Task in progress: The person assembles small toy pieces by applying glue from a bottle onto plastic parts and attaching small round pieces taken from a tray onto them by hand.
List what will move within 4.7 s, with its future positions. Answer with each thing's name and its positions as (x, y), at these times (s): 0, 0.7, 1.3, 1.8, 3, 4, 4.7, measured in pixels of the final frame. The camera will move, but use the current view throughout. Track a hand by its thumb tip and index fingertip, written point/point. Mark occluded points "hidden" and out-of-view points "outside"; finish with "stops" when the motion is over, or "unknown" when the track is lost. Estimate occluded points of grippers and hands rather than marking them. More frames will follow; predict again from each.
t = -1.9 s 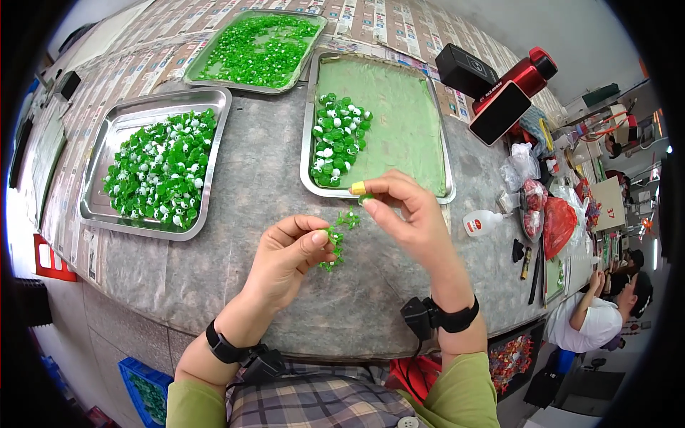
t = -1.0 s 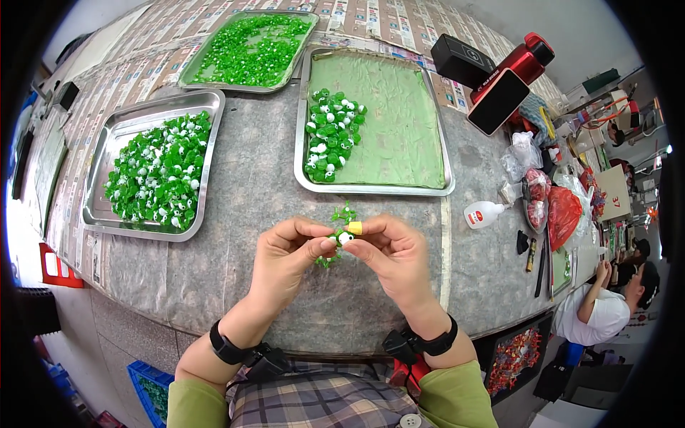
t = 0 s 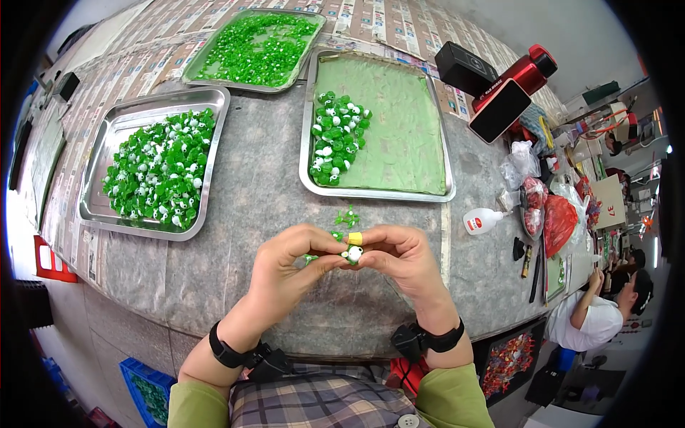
white glue bottle: (482, 220) (482, 220) (482, 220) (482, 220) (470, 233) (435, 251) (424, 254)
small green toy body: (345, 255) (222, 185) hidden hidden hidden hidden hidden
round green and white toy head: (354, 254) (226, 176) hidden hidden hidden hidden hidden
small green toy body: hidden hidden (372, 240) (338, 236) (333, 239) stops
left hand: (340, 262)/(341, 250) (224, 197)/(239, 183) (253, 193)/(276, 187) (327, 236)/(333, 225) (323, 237)/(326, 233) (323, 238)/(328, 237) (321, 236)/(324, 226)
right hand: (364, 256)/(352, 237) (371, 218)/(365, 204) (398, 230)/(396, 222) (377, 242)/(386, 235) (458, 253)/(480, 215) (407, 276)/(448, 237) (405, 273)/(440, 238)

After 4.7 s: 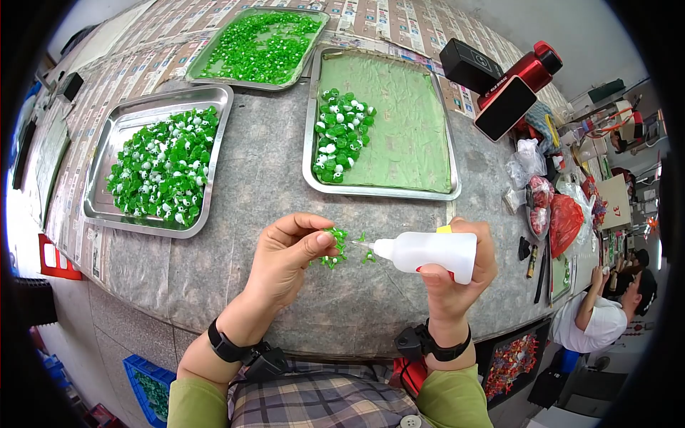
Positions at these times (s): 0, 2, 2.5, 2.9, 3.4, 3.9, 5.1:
white glue bottle: (428, 254) (491, 218) (491, 218) (491, 218) (491, 218) (491, 218) (460, 242)
small green toy body: (332, 234) (338, 232) (341, 239) (349, 253) (249, 194) hidden hidden
round green and white toy head: hidden (367, 235) (352, 241) (359, 251) (253, 186) hidden hidden
small green toy body: (368, 257) (368, 257) (368, 257) (368, 257) (368, 257) (361, 250) (338, 238)
left hand: (324, 234)/(326, 224) (327, 235)/(331, 227) (337, 245)/(337, 236) (344, 257)/(342, 250) (256, 207)/(260, 195) (351, 255)/(354, 242) (326, 236)/(331, 230)
right hand: (408, 273)/(444, 238) (377, 239)/(374, 217) (360, 251)/(360, 235) (364, 255)/(356, 238) (382, 242)/(384, 232) (371, 258)/(379, 248) (444, 266)/(473, 223)

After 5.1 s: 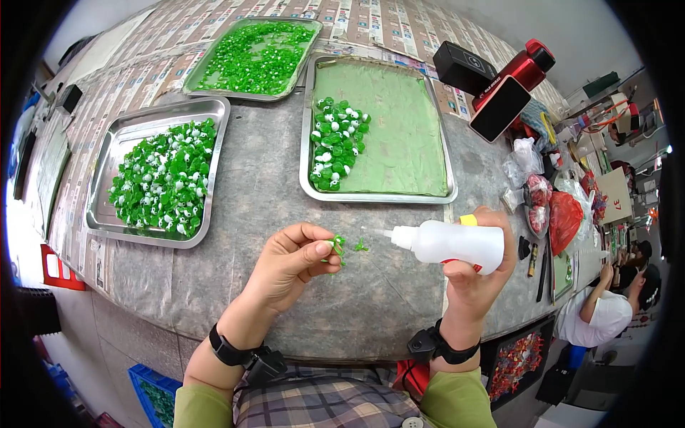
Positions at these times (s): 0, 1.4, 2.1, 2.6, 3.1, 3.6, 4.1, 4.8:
white glue bottle: (454, 244) (437, 254) (489, 209) (487, 225) stops
small green toy body: (335, 244) (334, 241) (325, 236) (327, 230) (325, 230) (337, 241) (333, 241) (341, 242)
left hand: (322, 243)/(328, 236) (323, 242)/(326, 235) (319, 239)/(320, 229) (318, 234)/(321, 226) (315, 233)/(317, 225) (326, 242)/(330, 234) stops
right hand: (437, 268)/(466, 225) (420, 273)/(450, 238) (489, 227)/(496, 205) (508, 212)/(528, 199) (362, 155)/(358, 143) (370, 240)/(361, 226) (356, 247)/(356, 233) (360, 252)/(359, 233)

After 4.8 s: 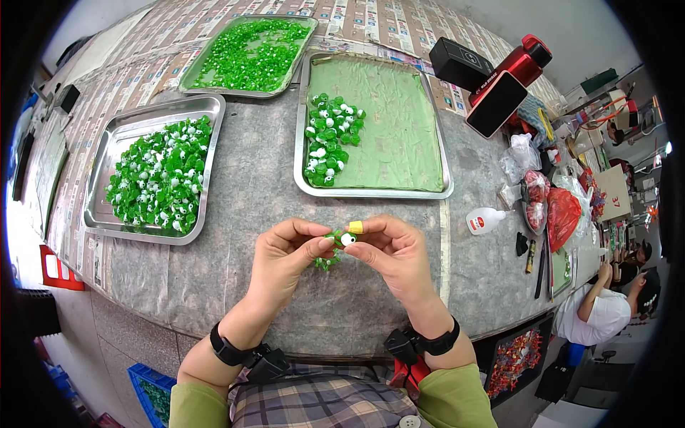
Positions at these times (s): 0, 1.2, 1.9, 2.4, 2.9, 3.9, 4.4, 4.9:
white glue bottle: (484, 220) (484, 220) (484, 220) (485, 219) (470, 215) (411, 248) (423, 248) (404, 247)
small green toy body: (335, 238) (301, 224) hidden hidden hidden hidden hidden hidden
round green and white toy head: (348, 239) (309, 222) hidden hidden hidden hidden hidden hidden
left hand: (325, 241)/(326, 231) (287, 227)/(288, 219) (342, 268)/(355, 251) (312, 231)/(315, 222) (310, 233)/(318, 227) (311, 233)/(317, 234) (311, 232)/(314, 230) (309, 232)/(308, 222)
right hand: (354, 248)/(353, 229) (369, 235)/(362, 222) (355, 263)/(353, 257) (488, 220)/(505, 207) (464, 236)/(482, 204) (385, 268)/(427, 234) (403, 264)/(439, 232) (391, 262)/(424, 235)

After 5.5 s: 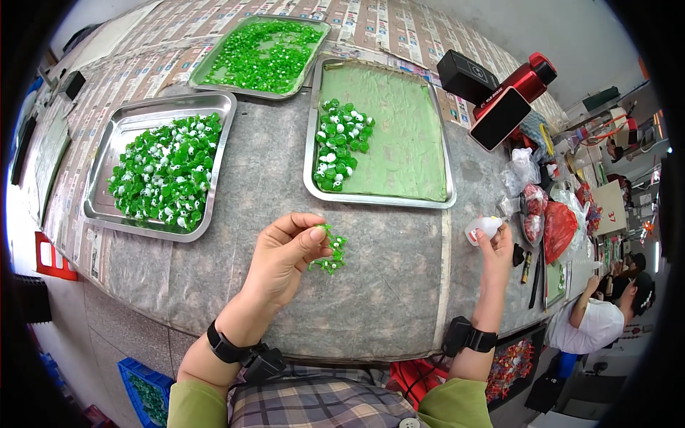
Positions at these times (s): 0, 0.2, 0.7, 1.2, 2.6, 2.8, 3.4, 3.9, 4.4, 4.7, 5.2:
small green toy body: (325, 229) (328, 228) (328, 225) (340, 239) (344, 254) (342, 247) hidden hidden hidden hidden hidden
round green and white toy head: hidden hidden (366, 144) (369, 233) (352, 252) (351, 244) hidden hidden hidden hidden hidden
small green toy body: hidden hidden hidden hidden hidden hidden hidden (345, 232) (335, 231) stops
left hand: (316, 229)/(319, 220) (316, 229)/(319, 222) (316, 227)/(319, 222) (329, 237)/(333, 232) (337, 258)/(336, 252) (336, 251)/(331, 243) (229, 191)/(254, 183) (276, 202)/(295, 201) (342, 252)/(350, 232) (320, 231)/(328, 219) (319, 234)/(327, 224)
right hand: (481, 231)/(493, 215) (503, 219)/(524, 207) (368, 149)/(372, 139) (376, 237)/(370, 222) (360, 256)/(349, 239) (362, 248)/(351, 230) (337, 265)/(339, 250) (356, 233)/(361, 224) (359, 243)/(360, 239) (526, 226)/(532, 221) (473, 225)/(480, 210)

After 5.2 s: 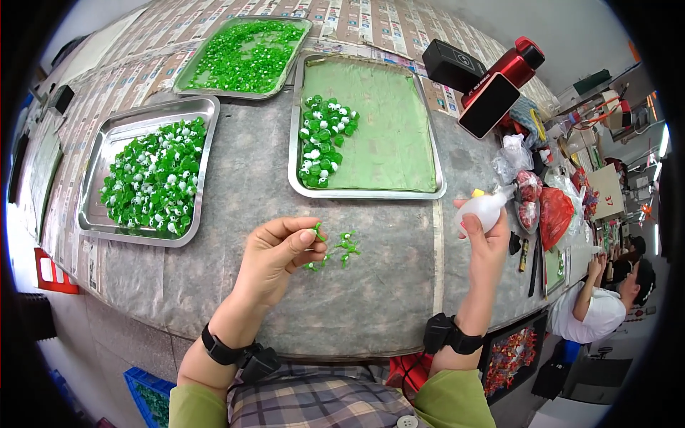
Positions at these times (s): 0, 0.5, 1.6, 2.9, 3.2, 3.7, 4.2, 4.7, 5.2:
white glue bottle: (482, 211) (411, 245) (416, 243) (474, 222) stops
small green toy body: (318, 230) (318, 234) (318, 231) hidden (307, 220) (302, 219) (323, 239) (328, 239) (334, 250)
round green and white toy head: hidden hidden hidden hidden hidden (331, 174) (338, 241) (341, 239) (343, 247)
right hand: (465, 215)/(472, 200) (387, 269)/(431, 230) (394, 257)/(428, 230) (487, 216)/(507, 202) (351, 161)/(353, 151) (333, 182)/(337, 172) (345, 249)/(340, 227) (347, 249)/(347, 229) (349, 251)/(341, 230)

